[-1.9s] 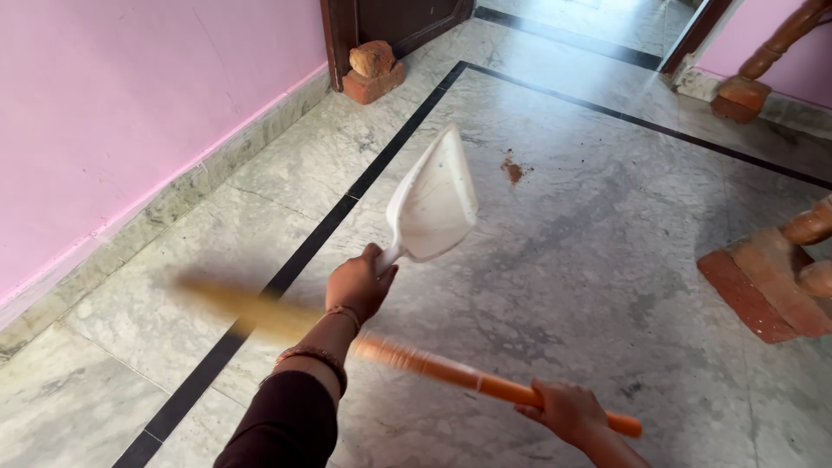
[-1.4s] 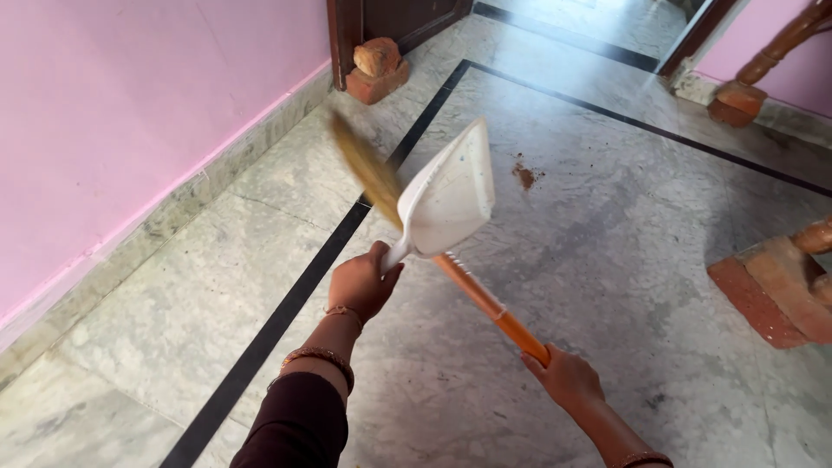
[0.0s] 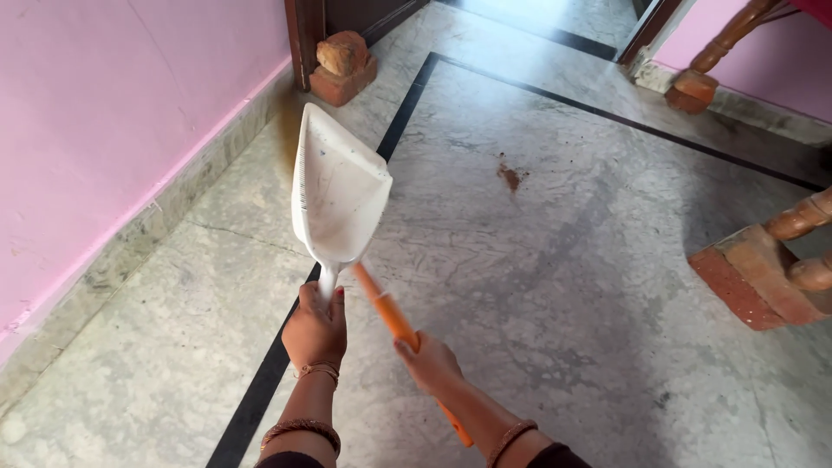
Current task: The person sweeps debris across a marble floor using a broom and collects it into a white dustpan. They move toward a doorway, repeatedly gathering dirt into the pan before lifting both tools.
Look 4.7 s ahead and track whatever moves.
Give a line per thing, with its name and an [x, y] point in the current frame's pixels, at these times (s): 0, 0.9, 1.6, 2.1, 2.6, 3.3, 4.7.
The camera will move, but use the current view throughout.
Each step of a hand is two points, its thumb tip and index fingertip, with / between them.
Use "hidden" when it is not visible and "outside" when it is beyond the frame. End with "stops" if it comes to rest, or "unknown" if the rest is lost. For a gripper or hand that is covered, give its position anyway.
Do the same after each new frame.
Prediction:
white plastic dustpan: [337, 192] [378, 215] [411, 209] [407, 215] [421, 210] [402, 217] [371, 223]
grass broom with orange handle: [368, 282] [450, 245] [503, 221] [564, 248] [539, 221] [362, 380] [528, 199]
left hand: [340, 290]/[321, 288] [378, 284]/[357, 289] [427, 269]/[412, 282] [420, 277]/[406, 288] [431, 274]/[415, 284] [418, 279]/[404, 290] [392, 277]/[377, 291]
right hand: [396, 338]/[405, 350] [549, 305]/[562, 312] [579, 301]/[592, 320] [650, 338]/[674, 362] [591, 309]/[597, 336] [525, 361]/[543, 356] [561, 294]/[568, 311]

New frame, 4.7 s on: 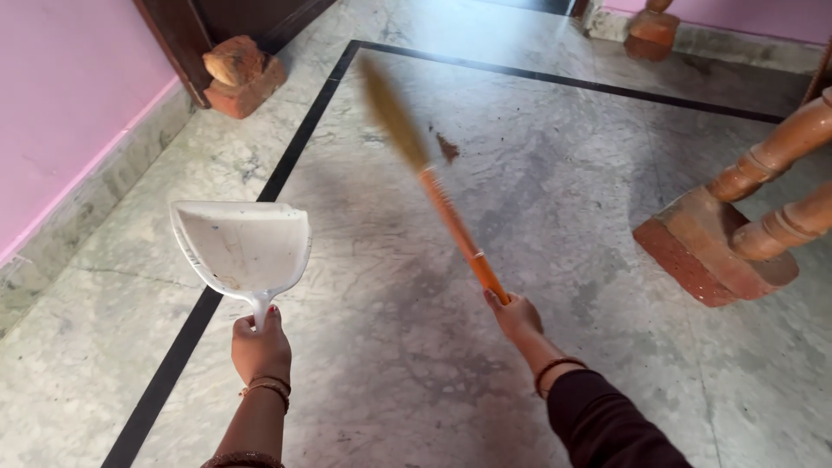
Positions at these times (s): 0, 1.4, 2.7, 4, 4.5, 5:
white plastic dustpan: [244, 251] [413, 168] [422, 167] [339, 182] [319, 167] [316, 168]
grass broom with orange handle: [438, 195] [567, 219] [515, 268] [477, 217] [394, 254] [453, 203]
small pile of reddish-brown dirt: [447, 148] [447, 148] [447, 148] [447, 148] [423, 152] [364, 76]
left hand: [273, 307]/[263, 321] [404, 233]/[387, 242] [418, 231]/[406, 237] [323, 254]/[309, 252] [303, 237]/[290, 240] [303, 232]/[289, 234]
right hand: [481, 296]/[493, 312] [562, 284]/[561, 311] [486, 335]/[485, 356] [446, 301]/[451, 318] [371, 293]/[372, 311] [433, 273]/[436, 287]

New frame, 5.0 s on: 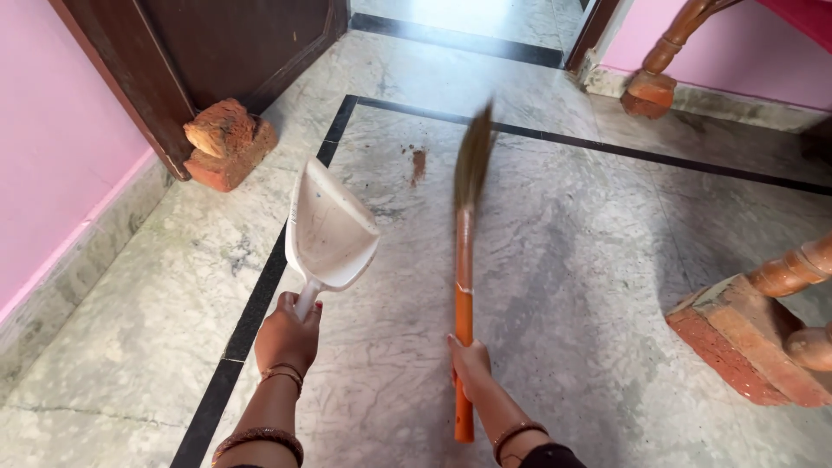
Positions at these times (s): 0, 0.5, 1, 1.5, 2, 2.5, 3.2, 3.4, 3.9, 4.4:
white plastic dustpan: [329, 233] [335, 231] [335, 224] [328, 216] [304, 219] [295, 226] [329, 222] [318, 218] [323, 206] [347, 190]
grass broom with orange handle: [464, 260] [429, 266] [333, 331] [253, 307] [256, 275] [420, 234] [409, 231] [370, 264] [437, 190] [425, 277]
left hand: [318, 303]/[300, 304] [324, 304]/[307, 303] [325, 299]/[305, 296] [323, 289]/[306, 288] [301, 292]/[283, 294] [289, 299]/[273, 302] [320, 298]/[305, 300] [310, 293]/[296, 297] [317, 279]/[302, 283] [337, 267]/[321, 270]
right hand: [447, 334]/[450, 347] [449, 361]/[453, 374] [419, 384]/[437, 385] [366, 396]/[386, 402] [358, 370]/[372, 380] [472, 310]/[487, 323] [426, 286]/[432, 299] [427, 329]/[440, 341] [482, 273]/[495, 292] [550, 328]/[559, 333]

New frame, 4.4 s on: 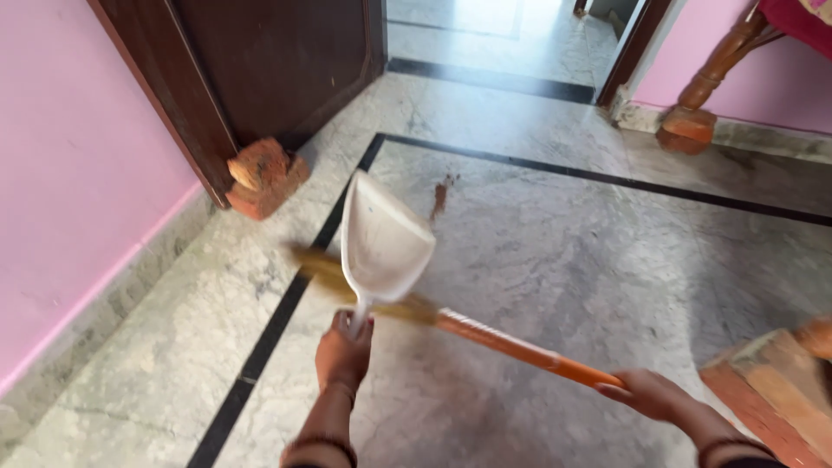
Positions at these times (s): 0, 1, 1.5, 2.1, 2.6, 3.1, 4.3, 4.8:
white plastic dustpan: [382, 244] [426, 231] [462, 202] [479, 192] [483, 189] [370, 216] [394, 240] [355, 236]
grass broom with orange handle: [462, 326] [447, 293] [471, 307] [404, 271] [401, 265] [385, 312] [484, 305] [485, 359]
left hand: [371, 318]/[357, 320] [400, 296]/[384, 296] [442, 257]/[429, 253] [467, 264]/[454, 262] [473, 268]/[461, 264] [365, 294]/[347, 284] [376, 315]/[365, 313] [341, 308]/[329, 307]
right hand: [595, 390]/[607, 395] [492, 348]/[507, 361] [540, 358]/[560, 360] [485, 339]/[506, 352] [480, 345]/[502, 353] [447, 385]/[468, 395] [464, 361]/[454, 387] [415, 410]/[401, 423]

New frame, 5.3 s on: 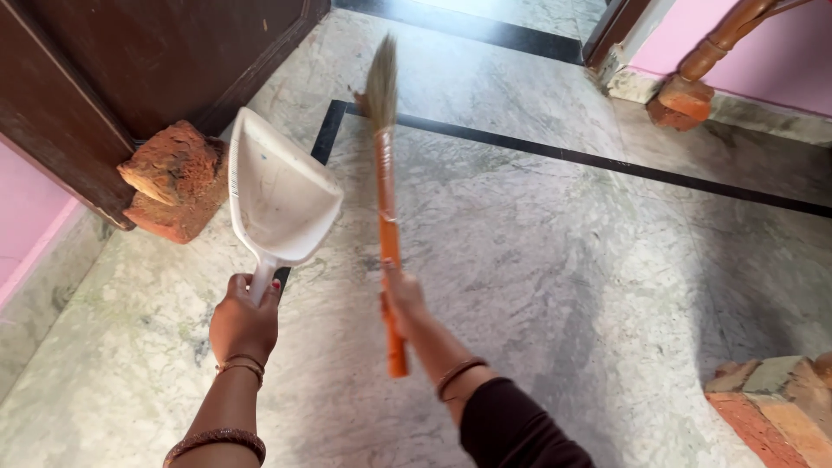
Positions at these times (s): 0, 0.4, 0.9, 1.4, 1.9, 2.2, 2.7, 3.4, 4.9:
white plastic dustpan: [279, 194] [285, 201] [293, 194] [285, 204] [292, 205] [300, 198] [349, 155] [530, 152] [533, 200]
grass broom with orange handle: [386, 202] [424, 200] [343, 256] [393, 175] [427, 168] [376, 217] [383, 230] [623, 221] [601, 237]
small pile of reddish-brown dirt: [361, 101] [352, 108] [352, 108] [397, 103] [458, 115] stops
left hand: [276, 283]/[256, 285] [281, 288]/[263, 291] [292, 282]/[274, 282] [287, 295]/[267, 295] [290, 295]/[269, 294] [302, 285]/[281, 291] [345, 244]/[317, 249] [519, 221]/[497, 225] [524, 263]/[504, 270]
right hand: [389, 259]/[385, 281] [428, 283]/[428, 302] [433, 322]/[447, 320] [462, 269]/[479, 278] [462, 238]/[481, 252] [446, 268]/[461, 269] [421, 288]/[435, 297] [584, 291]/[568, 314] [583, 284]/[571, 309]

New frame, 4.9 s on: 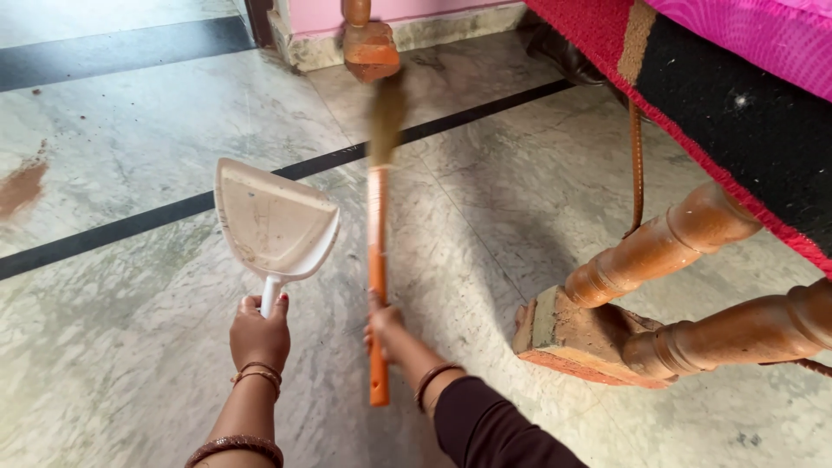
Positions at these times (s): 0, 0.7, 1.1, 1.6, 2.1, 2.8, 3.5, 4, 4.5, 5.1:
white plastic dustpan: [276, 224] [219, 227] [203, 229] [195, 226] [175, 236] [182, 237] [189, 238] [175, 241] [174, 232] [272, 240]
grass broom with orange handle: [377, 234] [393, 206] [398, 206] [364, 198] [314, 203] [387, 186] [424, 232] [409, 215] [336, 193] [400, 170]
left hand: [282, 295]/[270, 308] [240, 299]/[226, 313] [224, 305]/[211, 321] [218, 299]/[207, 314] [207, 305]/[198, 323] [209, 308]/[197, 327] [213, 307]/[203, 325] [203, 309]/[193, 326] [200, 300]/[191, 315] [287, 309]/[276, 317]
right hand: [373, 287]/[369, 317] [409, 263]/[413, 288] [415, 271]/[426, 289] [408, 283]/[428, 292] [414, 311]/[433, 309] [430, 303]/[448, 311] [427, 308]/[444, 319] [421, 305]/[439, 311] [370, 287]/[389, 290] [419, 241]/[440, 250]

